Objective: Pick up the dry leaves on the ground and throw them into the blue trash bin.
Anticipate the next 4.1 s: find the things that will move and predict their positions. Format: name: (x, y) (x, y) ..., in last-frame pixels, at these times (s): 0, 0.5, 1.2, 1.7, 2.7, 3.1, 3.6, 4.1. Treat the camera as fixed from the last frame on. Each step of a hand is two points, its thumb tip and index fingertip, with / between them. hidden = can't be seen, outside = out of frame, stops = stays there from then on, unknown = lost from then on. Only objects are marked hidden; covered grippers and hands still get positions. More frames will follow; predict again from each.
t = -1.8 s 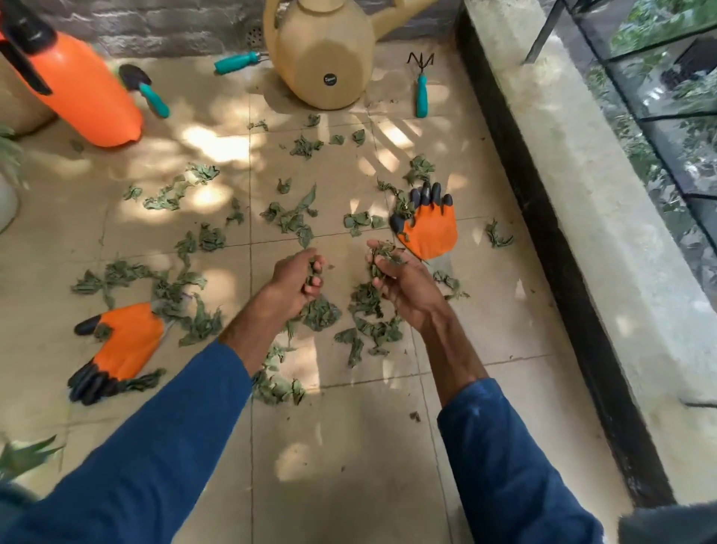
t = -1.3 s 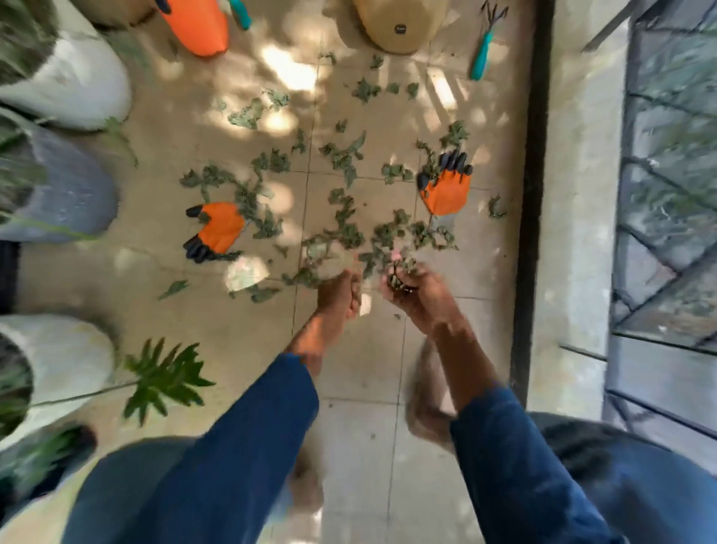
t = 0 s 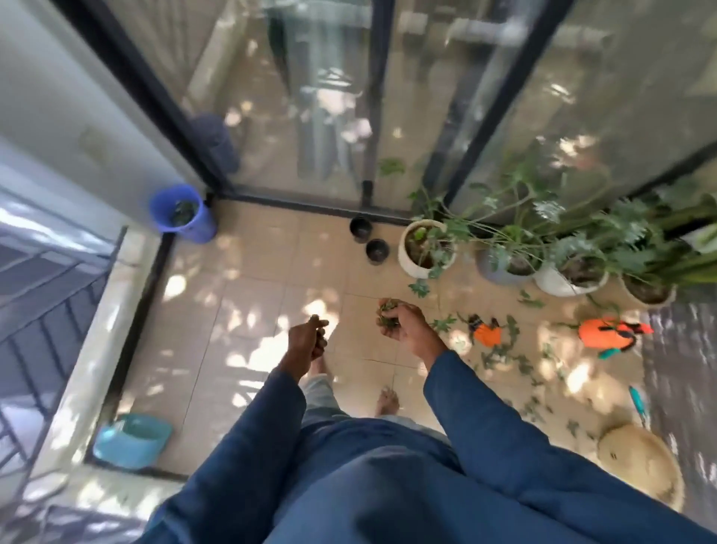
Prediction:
small handful of dry leaves: (320, 335) (175, 325) (94, 254) (135, 213) hidden hidden hidden hidden
handful of dry leaves: (389, 314) (217, 272) (127, 225) (156, 204) hidden hidden hidden hidden
left hand: (317, 321)/(327, 329) (166, 312)/(177, 315) (87, 247)/(94, 244) (132, 205)/(133, 207) (136, 197)/(146, 207) (154, 210)/(153, 213) (221, 253)/(221, 257) (342, 336)/(339, 340)
right hand: (384, 319)/(378, 307) (215, 279)/(203, 271) (128, 228)/(117, 225) (154, 205)/(149, 201) (169, 198)/(169, 200) (174, 192)/(177, 201) (248, 258)/(245, 258) (376, 362)/(371, 355)

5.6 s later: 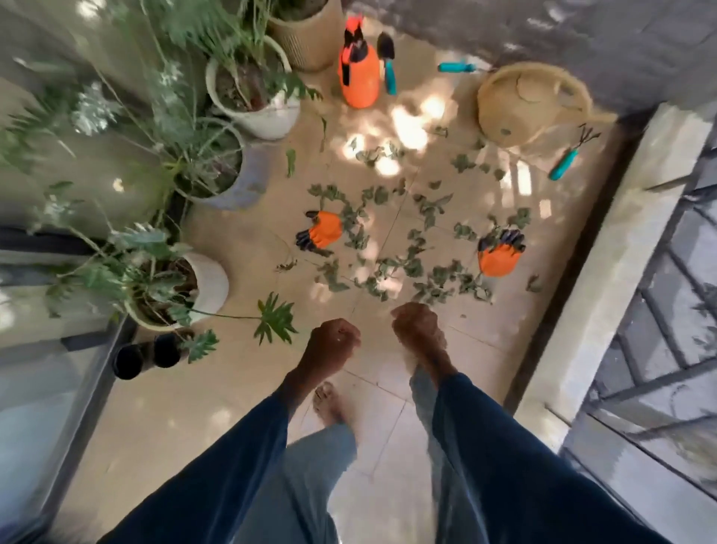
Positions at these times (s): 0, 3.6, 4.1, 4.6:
right hand: (405, 323)/(395, 307) (369, 269)/(369, 264) unknown

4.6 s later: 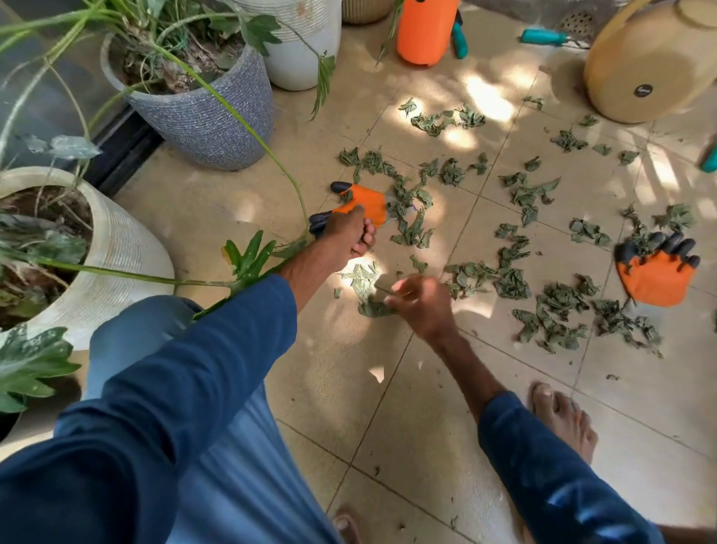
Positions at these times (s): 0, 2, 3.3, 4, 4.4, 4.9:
large bunch of dry leaves: (366, 234) (338, 244) (369, 245) (421, 242) (422, 238) (427, 224)
crumpled dry leaves: (371, 301) (358, 281) (401, 268) (428, 214) hidden hidden
left hand: (361, 212)/(366, 222) (340, 262)/(335, 244) (369, 228)/(370, 238) (411, 211)/(443, 223) (431, 200)/(441, 223) (430, 194)/(427, 208)
right hand: (390, 301)/(396, 292) (368, 283)/(367, 278) (408, 270)/(408, 261) (425, 224)/(435, 214) (431, 231)/(425, 220) (481, 228)/(471, 220)

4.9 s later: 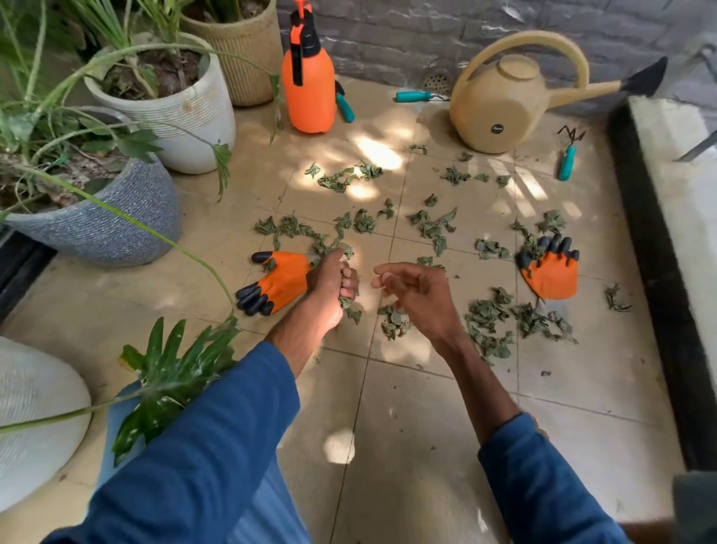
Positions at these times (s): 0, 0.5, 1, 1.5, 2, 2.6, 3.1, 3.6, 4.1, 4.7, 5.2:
large bunch of dry leaves: (345, 280) (429, 294) (442, 303) (446, 303) (446, 303) (451, 304) (454, 304) stops
clump of dry leaves: (493, 344) (493, 344) (493, 344) (493, 344) (493, 344) (493, 344) (493, 344) (493, 344) (507, 355) stops
left hand: (342, 252)/(340, 266) (442, 266)/(435, 288) (457, 294)/(440, 312) (463, 293)/(441, 306) (460, 308)/(433, 319) (463, 318)/(447, 316) (465, 306)/(447, 309) (469, 310)/(448, 305) (470, 315)/(447, 312) (479, 319)/(456, 316) (470, 319)/(447, 315)
right hand: (391, 276)/(380, 271) (495, 345)/(486, 336) (468, 353)/(466, 347) (476, 359)/(474, 362) (450, 351)/(449, 348) (475, 326)/(471, 325) (468, 341)/(469, 327) (509, 365)/(513, 360) (507, 372)/(518, 358) (507, 365)/(514, 362) (503, 361)/(515, 358)

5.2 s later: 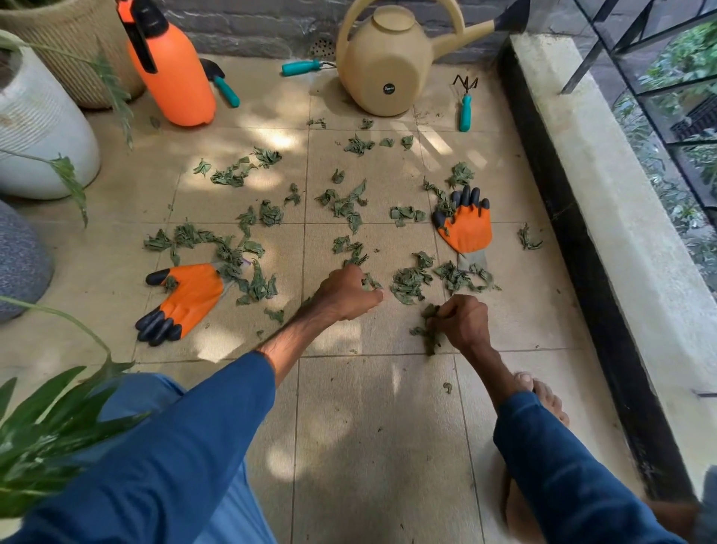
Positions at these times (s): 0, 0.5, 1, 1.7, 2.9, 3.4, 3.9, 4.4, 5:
large bunch of dry leaves: (371, 283) (367, 300) (357, 304) (354, 285) (378, 309) (390, 291) (397, 294) (383, 299) (380, 300)
clump of dry leaves: (432, 319) (428, 274) (370, 280) hidden hidden hidden hidden hidden hidden
curled dry leaf: hidden (417, 342) (417, 342) (417, 342) (400, 290) hidden hidden hidden hidden
left hand: (385, 293)/(364, 295) (385, 261)/(395, 294) (381, 249)/(388, 289) (357, 253)/(362, 272) (396, 260)/(403, 282) (397, 269)/(399, 276) (410, 270)/(409, 278) (398, 274)/(398, 282) (393, 272)/(398, 288)
right hand: (432, 325)/(441, 319) (428, 290)/(428, 277) (366, 293)/(377, 281) (423, 311)/(426, 300) (379, 288)/(382, 288) (439, 328)/(440, 328) (456, 393)/(448, 395) (477, 336)/(473, 330) (417, 289)/(418, 280)

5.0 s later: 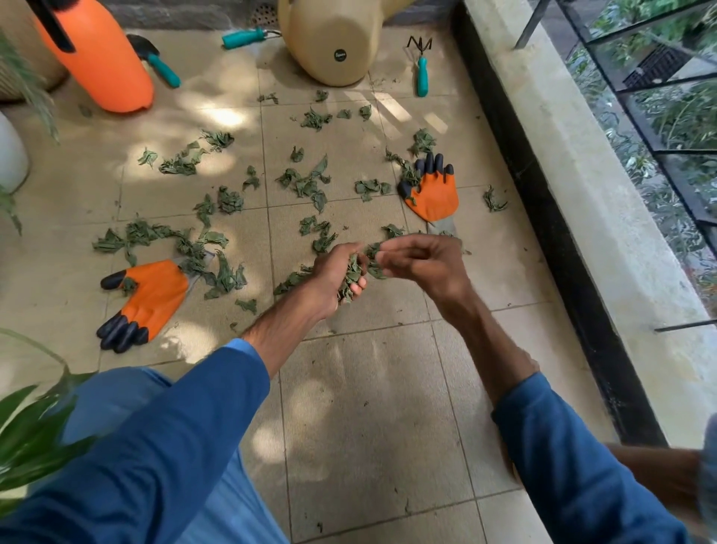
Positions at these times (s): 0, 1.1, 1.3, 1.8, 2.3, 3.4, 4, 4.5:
large bunch of dry leaves: (352, 276) (332, 274) (330, 274) (337, 276) stops
small clump of dry leaves: (441, 246) (441, 246) (441, 246) (441, 246) (439, 244) (428, 293) (427, 241) (418, 280)
left hand: (362, 247)/(368, 262) (331, 237)/(336, 260) (328, 240)/(332, 263) (339, 240)/(341, 264) (341, 241)/(342, 265) (348, 243)/(348, 265) (343, 241)/(341, 266) (343, 240)/(344, 264)
right hand: (386, 261)/(387, 252) (455, 242)/(463, 235) (465, 251)/(462, 248) (452, 262)/(453, 258) (457, 267)/(458, 254) (447, 286)/(448, 295) (434, 248)/(438, 237) (421, 285)/(418, 285)

